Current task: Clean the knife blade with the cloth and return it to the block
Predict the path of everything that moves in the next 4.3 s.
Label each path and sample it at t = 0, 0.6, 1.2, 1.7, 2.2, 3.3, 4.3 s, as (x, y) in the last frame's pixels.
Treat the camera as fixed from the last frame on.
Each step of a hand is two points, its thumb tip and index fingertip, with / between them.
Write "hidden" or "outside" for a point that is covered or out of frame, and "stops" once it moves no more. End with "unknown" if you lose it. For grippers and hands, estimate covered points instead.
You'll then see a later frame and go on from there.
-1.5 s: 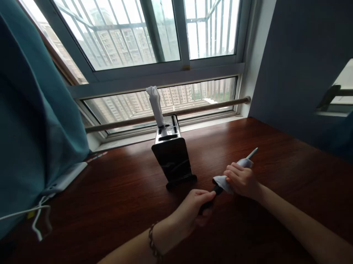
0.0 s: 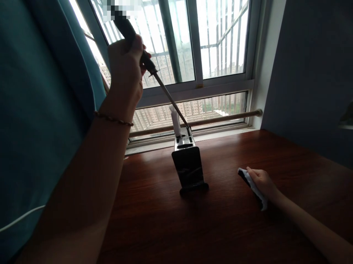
black-handled honing steel: (148, 63) (164, 79) (167, 79) (174, 85) hidden (182, 126) (182, 126)
cleaver with white-wrapped handle: (176, 126) (176, 126) (176, 126) (176, 126) (176, 126) (176, 126) (170, 114)
left hand: (138, 41)/(140, 48) (163, 61)/(164, 68) (167, 60)/(168, 67) (178, 76)/(175, 79) unknown

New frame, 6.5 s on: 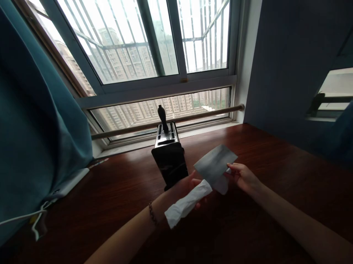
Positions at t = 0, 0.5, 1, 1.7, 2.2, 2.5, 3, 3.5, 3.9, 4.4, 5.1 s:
cleaver with white-wrapped handle: (211, 171) (210, 168) (208, 172) (209, 176) (208, 176) (209, 176) (200, 177) (201, 179) (204, 178) stops
white and black cloth: (222, 184) (225, 184) (243, 146) (234, 161) (239, 165) (232, 168) (221, 174) (227, 174) (232, 171) (229, 172) (237, 167)
left hand: (198, 175)/(207, 192) (206, 184)/(199, 198) (205, 189)/(198, 203) (206, 192)/(198, 203) (206, 192)/(198, 204) (206, 193)/(197, 205) (205, 193)/(198, 206) (205, 191)/(196, 206) (204, 199)/(196, 205) (200, 203)/(194, 205) (201, 202)/(195, 205)
right hand: (227, 165)/(229, 166) (225, 171)/(223, 168) (255, 146)/(255, 146) (235, 157)/(242, 157) (233, 160)/(227, 158) unknown

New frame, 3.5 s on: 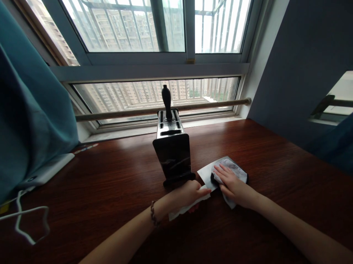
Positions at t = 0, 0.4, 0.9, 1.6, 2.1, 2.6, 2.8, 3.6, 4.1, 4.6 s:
cleaver with white-wrapped handle: (207, 176) (211, 175) (210, 176) (212, 176) (211, 176) (228, 165) (206, 179) (210, 177) (210, 177) (232, 169)
white and black cloth: (233, 172) (238, 169) (235, 169) (242, 165) (234, 164) (217, 173) (225, 168) (232, 165) (236, 164) (213, 172)
left hand: (211, 189)/(200, 205) (211, 199)/(199, 204) (205, 202)/(198, 204) stops
right hand: (221, 186)/(212, 171) (228, 176)/(222, 165) (225, 174)/(218, 166) (229, 166)/(225, 160) (222, 168)/(217, 162) (209, 187)/(199, 177) (214, 177)/(208, 168) (230, 162)/(224, 159) (227, 166)/(225, 162) (211, 196)/(201, 181)

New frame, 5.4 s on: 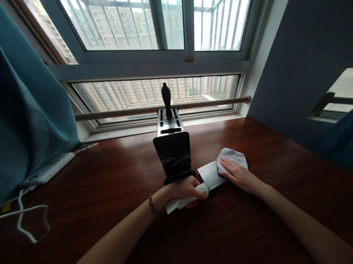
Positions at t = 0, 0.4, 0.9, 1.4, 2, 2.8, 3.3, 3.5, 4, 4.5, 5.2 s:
white and black cloth: (232, 161) (224, 164) (228, 161) (242, 161) (237, 160) (243, 159) (226, 158) (228, 157) (233, 158) (238, 155) (228, 161)
right hand: (221, 173)/(219, 162) (218, 179)/(212, 169) (221, 175)/(216, 167) (230, 164)/(228, 163) (227, 166)/(223, 164) (231, 163)/(230, 160) (221, 167)/(218, 163) (222, 167)/(218, 165) (229, 162)/(227, 163) (236, 161)/(234, 161) (229, 170)/(228, 173)

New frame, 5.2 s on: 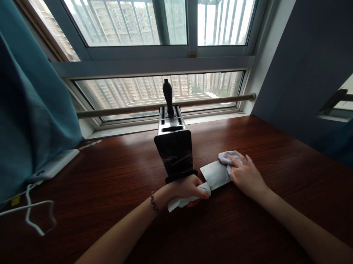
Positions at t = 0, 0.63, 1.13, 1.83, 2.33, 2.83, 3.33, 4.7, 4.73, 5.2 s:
cleaver with white-wrapped handle: (214, 175) (213, 174) (213, 175) (217, 174) (219, 173) (235, 167) (216, 174) (231, 173) (231, 173) (228, 181)
white and black cloth: (231, 160) (242, 164) (233, 165) (245, 163) (254, 162) (214, 171) (243, 156) (249, 149) (249, 148) (246, 154)
left hand: (209, 200)/(201, 200) (209, 200)/(201, 200) (209, 199)/(201, 200) (208, 199)/(203, 200) (208, 199)/(202, 200) (207, 200)/(202, 198) (208, 199)/(202, 200) (185, 174)/(193, 172) (185, 174)/(193, 172) (189, 185)/(190, 182)
right hand: (231, 169)/(230, 172) (228, 176)/(227, 183) (230, 177)/(228, 179) unknown

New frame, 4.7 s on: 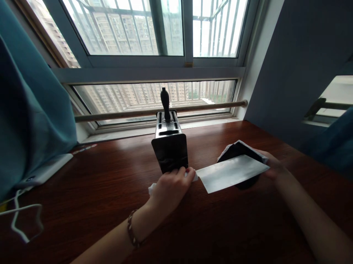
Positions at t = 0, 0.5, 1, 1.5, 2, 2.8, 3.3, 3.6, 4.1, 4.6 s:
cleaver with white-wrapped handle: (223, 174) (221, 181) (220, 181) (221, 181) (221, 182) (215, 193) (218, 186) (220, 184) (217, 187) (215, 191)
white and black cloth: (240, 150) (238, 156) (238, 155) (238, 155) (234, 156) (223, 166) (237, 162) (253, 165) (240, 168) (234, 169)
left hand: (180, 175)/(188, 173) (184, 187)/(185, 184) (188, 188)/(187, 179) (195, 188)/(189, 186) (200, 186)/(193, 187) (200, 188)/(193, 190) stops
right hand: (247, 150)/(242, 151) (240, 155)/(238, 156) (238, 160)/(237, 155) (238, 160)/(237, 155) (235, 159)/(237, 156) (214, 184)/(209, 176) (226, 170)/(221, 167) (235, 166)/(232, 161) (224, 171)/(223, 174) (218, 180)/(211, 175)

